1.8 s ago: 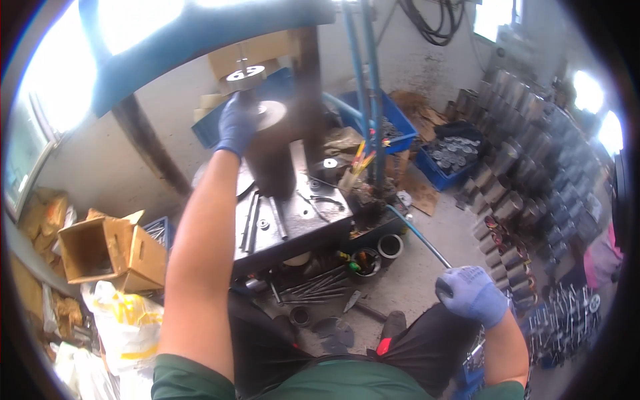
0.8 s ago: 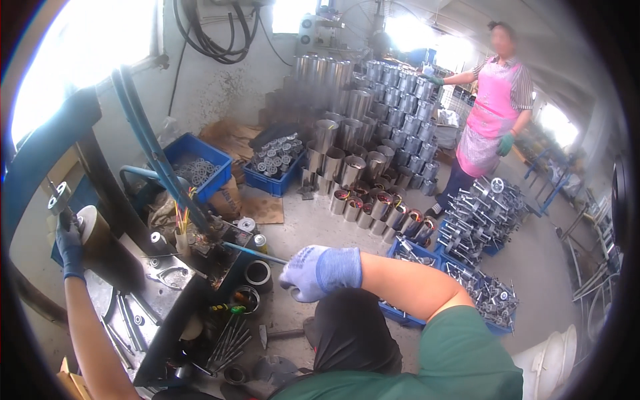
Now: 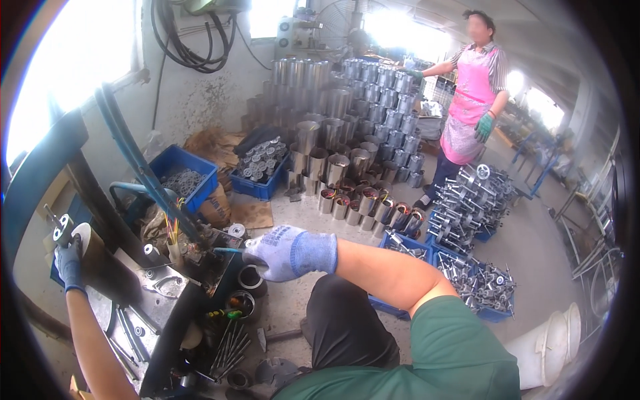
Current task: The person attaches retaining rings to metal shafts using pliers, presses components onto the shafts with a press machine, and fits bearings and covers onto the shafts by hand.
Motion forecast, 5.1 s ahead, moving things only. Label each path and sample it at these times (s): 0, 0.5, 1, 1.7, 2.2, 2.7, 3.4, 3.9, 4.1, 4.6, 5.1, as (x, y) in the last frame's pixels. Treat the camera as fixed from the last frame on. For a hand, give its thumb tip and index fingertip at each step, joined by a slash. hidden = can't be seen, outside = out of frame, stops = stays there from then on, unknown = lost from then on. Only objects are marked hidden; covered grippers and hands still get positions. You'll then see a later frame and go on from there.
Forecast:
blue press lever with ball knob: (236, 251) (223, 206) (212, 204) (215, 199) (226, 196) (237, 233) (246, 240) stops
small ring bearing: (139, 331) (139, 331) (139, 331) (139, 331) (139, 331) hidden hidden hidden hidden (52, 210) (51, 214)
left hand: (74, 235)/(66, 243) (91, 235)/(77, 234) (65, 218)/(68, 216) (72, 218)/(63, 219) (102, 290)/(91, 281) (166, 343)/(163, 333) (50, 199)/(46, 200) (48, 218)/(48, 212) (67, 205)/(67, 202) (50, 198)/(54, 204) (165, 322)/(145, 312)
right hand: (263, 269)/(256, 262) (206, 150)/(194, 140) (185, 145)/(186, 137) (185, 143)/(189, 135) (200, 141)/(202, 132) (237, 203)/(228, 190) (239, 353)/(219, 346) (242, 357)/(225, 350) (252, 355)/(237, 348) (253, 358)/(236, 350) (247, 344)/(231, 336)

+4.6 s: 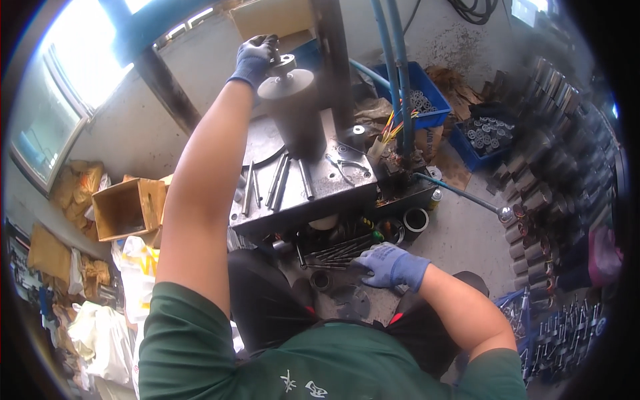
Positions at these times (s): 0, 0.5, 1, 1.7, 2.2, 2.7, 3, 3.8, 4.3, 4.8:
blue press lever with ball knob: (464, 195) (464, 195) (457, 193) (446, 151) (449, 159) (445, 214) (447, 206) stops
steel pressing sleeve tube: (306, 179) (306, 179) (287, 149) (246, 21) (263, 16) (264, 19) (268, 21) (268, 21) (268, 23) (271, 27)
left hand: (275, 36)/(276, 42) (321, 196)/(310, 176) (289, 160)/(294, 156) (264, 35)/(261, 28) (275, 35)/(275, 34) (275, 43)/(278, 45) (283, 52)/(280, 42) (275, 40)/(284, 43) (272, 45)/(281, 48) (275, 46)/(285, 50)
right hand: (363, 282)/(355, 264) (372, 269)/(365, 251) (467, 206)/(467, 181) (450, 102)/(458, 66) (460, 111)/(461, 95) (451, 275)/(452, 262) (460, 257)/(458, 245) (462, 260)/(459, 251) (462, 258)/(460, 247) (463, 263)/(457, 249)

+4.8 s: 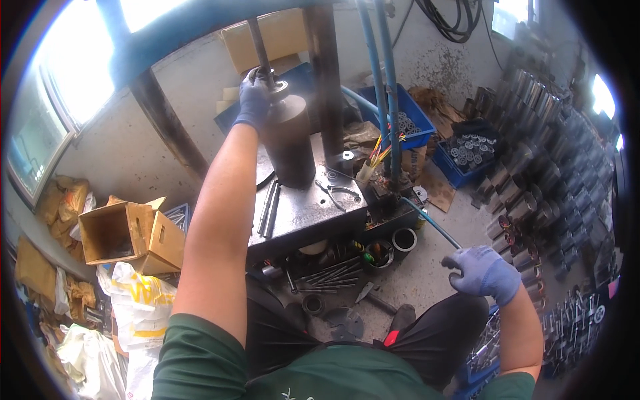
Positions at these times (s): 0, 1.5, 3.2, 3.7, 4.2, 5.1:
metal rotor with shaft: (278, 90) (276, 91) hidden hidden (250, 90) (271, 91)
blue press lever with ball knob: (436, 225) (434, 223) hidden hidden (438, 179) (445, 176)
right hand: (455, 276)/(448, 263) (453, 265)/(446, 256) (420, 109)/(423, 98) (426, 118)/(432, 104) (442, 139)/(447, 137) (455, 132)/(455, 127)

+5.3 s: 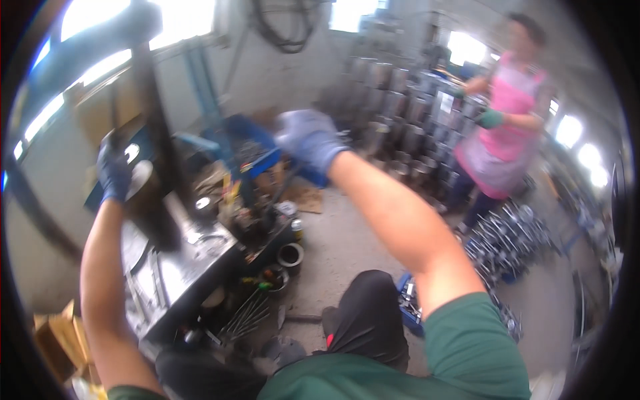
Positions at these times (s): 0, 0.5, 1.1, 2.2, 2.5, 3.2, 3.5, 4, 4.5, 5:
metal rotor with shaft: (130, 154) (139, 218) (200, 288) (251, 302) (255, 299) (242, 278) (243, 279) (263, 281) (274, 276) (245, 280)
blue press lever with ball knob: (287, 182) (298, 196) (309, 219) stops
steel pressing sleeve tube: (114, 112) (77, 201) (164, 267) stops
small ring bearing: hidden hidden hidden hidden hidden hidden hidden hidden (271, 262) (240, 274)
left hand: (122, 150)/(117, 130) (119, 212)/(125, 206) (179, 267)/(188, 275) (247, 291)/(248, 283) (246, 282)/(241, 266) (245, 281)/(238, 264) (241, 277)/(236, 263) (265, 285)/(258, 267) (245, 282)/(241, 265) (250, 275)/(233, 251)
right hand: (282, 134)/(287, 128) (307, 154)/(304, 145) (261, 285)/(245, 271) (252, 280)/(242, 290) (253, 276)/(240, 285) (246, 270)/(243, 263) (263, 285)/(259, 297) (272, 263)/(248, 285) (285, 240)/(257, 268) (251, 271)/(246, 263)

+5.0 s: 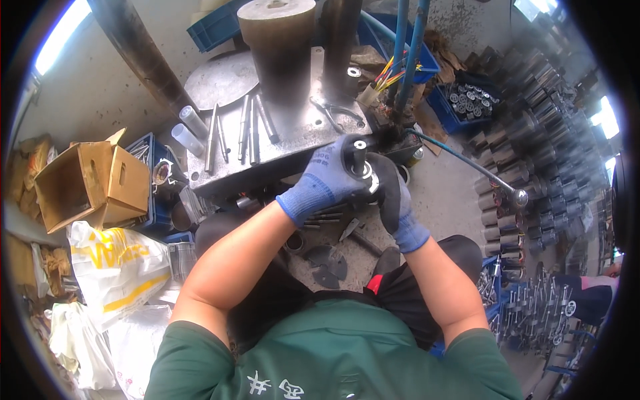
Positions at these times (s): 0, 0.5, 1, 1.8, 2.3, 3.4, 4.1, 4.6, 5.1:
metal rotor with shaft: (362, 180) (344, 175) (348, 179) (355, 184) (326, 166) (328, 180) (336, 167) (361, 179) (365, 194)
small ring bearing: (360, 170) (342, 168) (347, 175) (354, 170) hidden (317, 158) (328, 150) (355, 163) (360, 180)
left hand: (372, 179)/(366, 141) (354, 177)/(348, 136) (360, 181)/(357, 143) (359, 178)/(352, 149) (308, 134)/(316, 131) (311, 136)/(334, 137) (323, 132)/(326, 119) (343, 144)/(349, 121) (356, 159)/(366, 140)
right hand: (377, 175)/(371, 162) (394, 188)/(383, 180) (388, 174)/(376, 174) (375, 166)/(341, 169) (353, 166)/(346, 159) (339, 178)/(325, 179) (343, 171)/(338, 181) (361, 194)/(351, 187) (358, 211)/(351, 198)

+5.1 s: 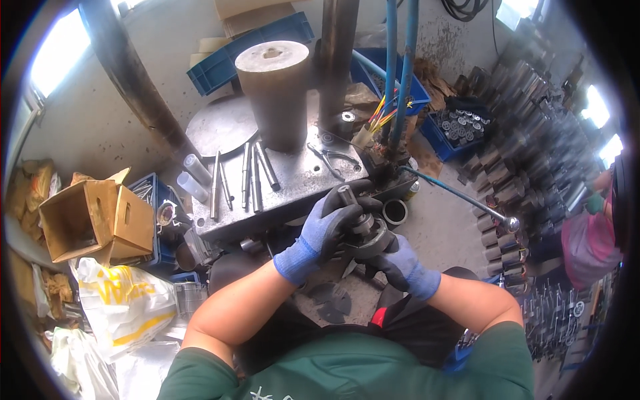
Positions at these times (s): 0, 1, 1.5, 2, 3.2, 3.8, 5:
metal rotor with shaft: (368, 237) (367, 228) (315, 190) (261, 165) (286, 167) (299, 201) (342, 230)
small ring bearing: (363, 224) (362, 214) hidden hidden hidden (287, 179) (341, 233)
black-handled scissors: hidden hidden hidden hidden hidden (399, 242) (378, 264)
left hand: (358, 206)/(367, 185) (363, 203)/(367, 186) (311, 174)/(315, 163) (237, 146)/(264, 135) (262, 150)/(282, 145) (301, 179)/(305, 163) (356, 242)/(354, 215)
right hand: (362, 253)/(355, 240) (358, 242)/(358, 225) (357, 219)/(355, 208) (379, 155)/(379, 149) (381, 233)/(385, 224) (396, 247)/(396, 235) (369, 289)/(357, 266)

